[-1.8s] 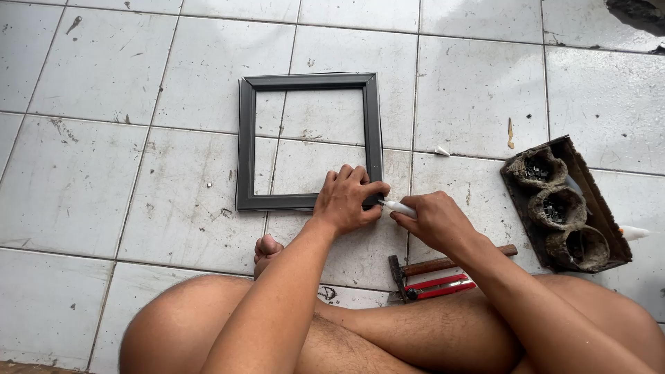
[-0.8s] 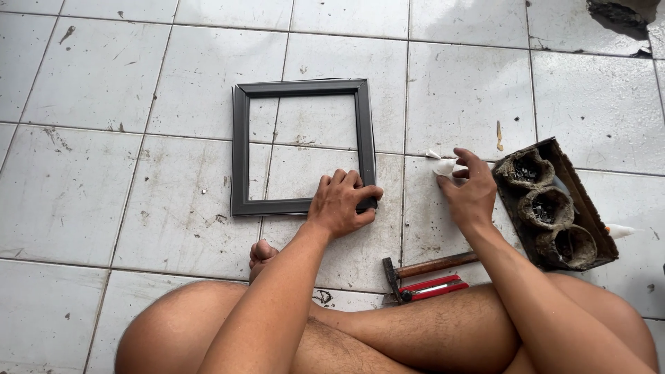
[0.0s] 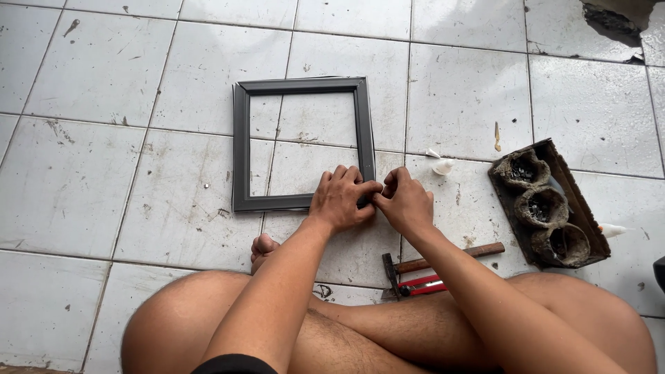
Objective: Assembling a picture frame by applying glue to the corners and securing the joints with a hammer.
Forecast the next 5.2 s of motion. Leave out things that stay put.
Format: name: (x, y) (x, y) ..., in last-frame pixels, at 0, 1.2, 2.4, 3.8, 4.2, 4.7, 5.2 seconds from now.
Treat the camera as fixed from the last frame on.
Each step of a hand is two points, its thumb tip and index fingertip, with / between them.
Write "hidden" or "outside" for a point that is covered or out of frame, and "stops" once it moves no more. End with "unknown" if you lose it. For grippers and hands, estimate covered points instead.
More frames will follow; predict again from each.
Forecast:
dark grey picture frame: (303, 144) (267, 136) (315, 152) (330, 139) (332, 141) (331, 136) (334, 134)
left hand: (370, 205)/(374, 194) (295, 158)/(326, 146) (332, 214)/(348, 191) (322, 199)/(348, 188) (322, 202)/(347, 192) (383, 210)/(381, 195) (373, 188)/(362, 192)
right hand: (377, 195)/(387, 186) (426, 182)/(421, 146) (409, 214)/(397, 196) (375, 191)/(377, 200) (396, 164)/(383, 196) (403, 165)/(380, 191) (403, 161)/(380, 188)

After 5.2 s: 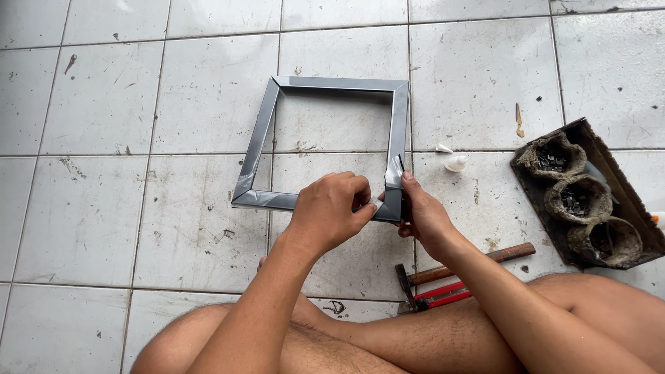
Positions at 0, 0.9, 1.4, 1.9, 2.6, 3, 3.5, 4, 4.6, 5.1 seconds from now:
dark grey picture frame: (326, 146) (327, 142) (326, 158) (328, 151) (326, 154) (332, 137) (250, 77) (274, 108) (308, 113) (336, 111)
left hand: (373, 203)/(362, 208) (335, 218)/(346, 197) (335, 237)/(348, 216) (346, 218)/(362, 214) (403, 229)/(360, 218) (408, 198)/(377, 179) (204, 64)/(228, 64) (288, 138)/(304, 134) (306, 159)/(285, 164) (313, 169)/(281, 157)
right hand: (405, 168)/(385, 197) (405, 188)/(372, 195) (377, 223)/(382, 212) (395, 181)/(388, 197) (403, 185)/(383, 204) (426, 163)/(383, 174) (371, 197)/(362, 207) (330, 251)/(335, 210) (321, 282)/(337, 281) (415, 233)/(425, 226)

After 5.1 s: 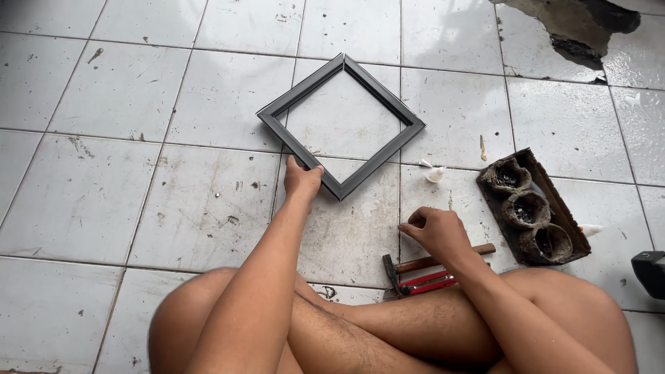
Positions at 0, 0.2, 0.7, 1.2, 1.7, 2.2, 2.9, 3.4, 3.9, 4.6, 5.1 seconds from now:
hammer with wooden handle: (430, 262) (430, 262) (430, 262) (430, 262) (430, 262) (430, 262) (378, 194) (378, 194) (375, 201) (376, 193) (376, 199)
left hand: (319, 170)/(289, 159) (319, 172)/(299, 159) (332, 236)/(332, 196) (340, 233)/(340, 193) (342, 233)/(341, 194) (342, 233)/(343, 194) (346, 230)/(343, 196) stops
right hand: (406, 228)/(413, 224) (405, 224)/(408, 224) (366, 207)/(366, 198) (352, 184)/(346, 177) (351, 185)/(343, 157) (401, 261)/(389, 245) (382, 201)/(377, 189) (381, 206)/(377, 190) (378, 211)/(368, 194) (378, 206)/(372, 186) (379, 209)/(370, 195)

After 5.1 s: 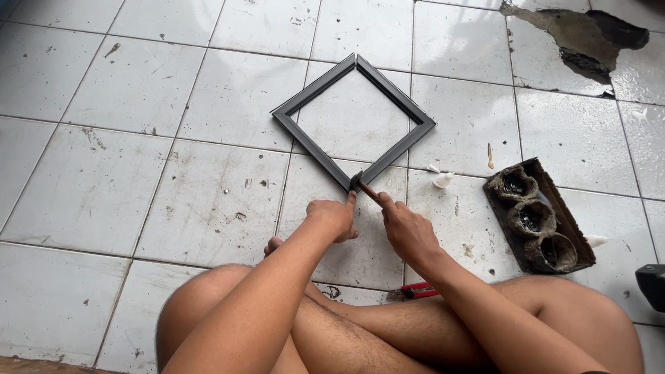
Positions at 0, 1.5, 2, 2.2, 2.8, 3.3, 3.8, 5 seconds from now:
hammer with wooden handle: (382, 202) (406, 239) (406, 239) (406, 239) (406, 239) (406, 239) (406, 239) (403, 234)
right hand: (388, 211)/(379, 197) (474, 225)/(471, 219) (458, 235)/(458, 231) (451, 238)/(450, 234) (374, 192)/(374, 189) (357, 188)/(348, 171) (358, 188)/(353, 164) (392, 241)/(402, 226)

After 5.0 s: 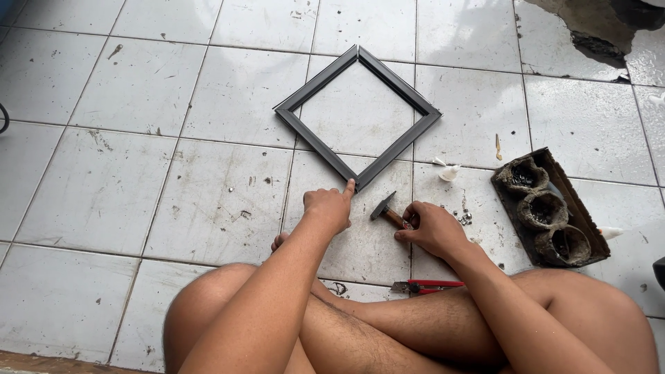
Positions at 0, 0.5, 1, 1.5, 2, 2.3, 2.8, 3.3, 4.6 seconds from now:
dark grey picture frame: (357, 115) (357, 115) (357, 115) (357, 115) (357, 115) (357, 115) (357, 115) (358, 113) (320, 151)
hammer with wooden handle: (409, 229) (410, 218) (394, 196) (389, 200) (387, 201) (388, 200) (390, 199) (406, 237) (399, 249)
left hand: (349, 221)/(350, 185) (352, 225)/(354, 188) (357, 227)/(355, 194) (356, 229)/(356, 197) (356, 229)/(357, 196) (356, 230)/(356, 196) (357, 230)/(356, 198) (373, 186)/(373, 160) (357, 186)/(353, 162)
right hand: (398, 236)/(407, 220) (399, 220)/(407, 213) (395, 205)/(382, 173) (385, 205)/(369, 177) (384, 205)/(368, 180) (383, 202)/(369, 176) (387, 205)/(375, 175) (397, 237)/(395, 222) (366, 215)/(349, 210)

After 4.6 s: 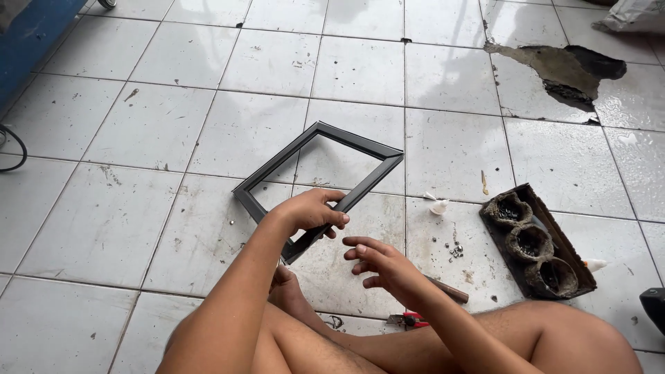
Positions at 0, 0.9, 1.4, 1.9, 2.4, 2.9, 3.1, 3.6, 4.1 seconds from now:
dark grey picture frame: (315, 187) (316, 162) (284, 169) (295, 181) stops
left hand: (348, 220)/(345, 197) (351, 213)/(348, 201) (338, 205)/(333, 197) (350, 230)/(342, 214) (351, 230)/(347, 220) (353, 229)/(351, 222) (355, 229)/(351, 221) (358, 228)/(349, 222) (355, 231)/(363, 211)
right hand: (357, 247)/(341, 242) (385, 191)/(365, 210) (347, 241)/(354, 213) (362, 201)/(371, 206) (355, 209)/(365, 208) (356, 208)/(363, 218) (355, 208)/(363, 220) (356, 211)/(364, 223) (357, 214)/(370, 228)

